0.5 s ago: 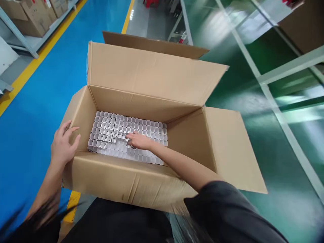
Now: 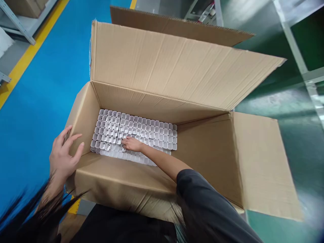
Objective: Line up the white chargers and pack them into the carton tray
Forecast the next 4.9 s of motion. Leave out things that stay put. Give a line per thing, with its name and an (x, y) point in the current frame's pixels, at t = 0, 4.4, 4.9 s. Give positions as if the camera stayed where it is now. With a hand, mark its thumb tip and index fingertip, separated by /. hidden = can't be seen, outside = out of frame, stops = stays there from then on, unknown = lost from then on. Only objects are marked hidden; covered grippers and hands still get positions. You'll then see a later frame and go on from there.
right hand: (125, 146)/(127, 147) outside outside

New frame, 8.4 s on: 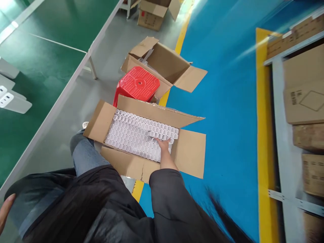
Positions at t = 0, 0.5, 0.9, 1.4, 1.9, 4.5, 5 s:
row of four white chargers: (159, 137) (158, 142) (138, 134) (15, 175) outside hidden hidden
row of five white chargers: hidden hidden hidden hidden hidden (159, 134) (102, 143)
right hand: (158, 139)/(162, 139) (159, 141)/(162, 141) (143, 133)/(142, 123) outside outside (156, 132)/(161, 132) (109, 137)/(101, 125)

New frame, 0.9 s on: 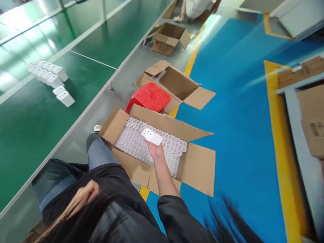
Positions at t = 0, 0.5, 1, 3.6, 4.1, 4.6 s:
row of four white chargers: (152, 136) (63, 146) outside hidden hidden outside
row of five white chargers: hidden hidden hidden (169, 144) (122, 138) (8, 168)
right hand: (157, 135)/(156, 128) (59, 142)/(49, 135) outside (166, 142)/(171, 142) (130, 132)/(122, 124) (1, 174)/(6, 166)

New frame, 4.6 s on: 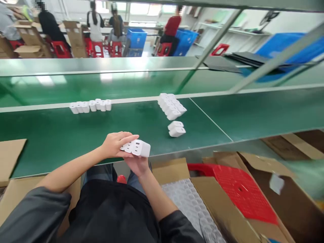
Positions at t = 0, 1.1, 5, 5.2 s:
row of five white chargers: (136, 147) (87, 118) hidden hidden
row of six white chargers: hidden hidden (207, 211) (211, 197)
left hand: (131, 157)/(136, 136) (85, 120)/(83, 112) unknown
right hand: (139, 151)/(127, 140) (90, 116)/(92, 112) (213, 202)/(206, 196) (233, 201)/(206, 175)

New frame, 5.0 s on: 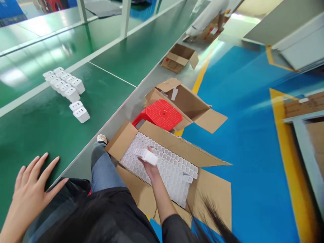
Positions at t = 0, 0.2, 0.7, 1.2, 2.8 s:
row of six white chargers: (149, 157) (132, 163) outside outside outside
right hand: (148, 150)/(146, 145) (141, 156)/(124, 143) outside outside outside

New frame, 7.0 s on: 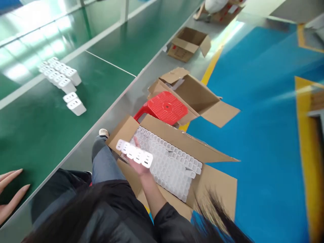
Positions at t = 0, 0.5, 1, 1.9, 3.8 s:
row of five white chargers: (135, 153) (1, 194) outside outside hidden
right hand: (137, 146)/(134, 138) outside outside outside (179, 157)/(187, 159)

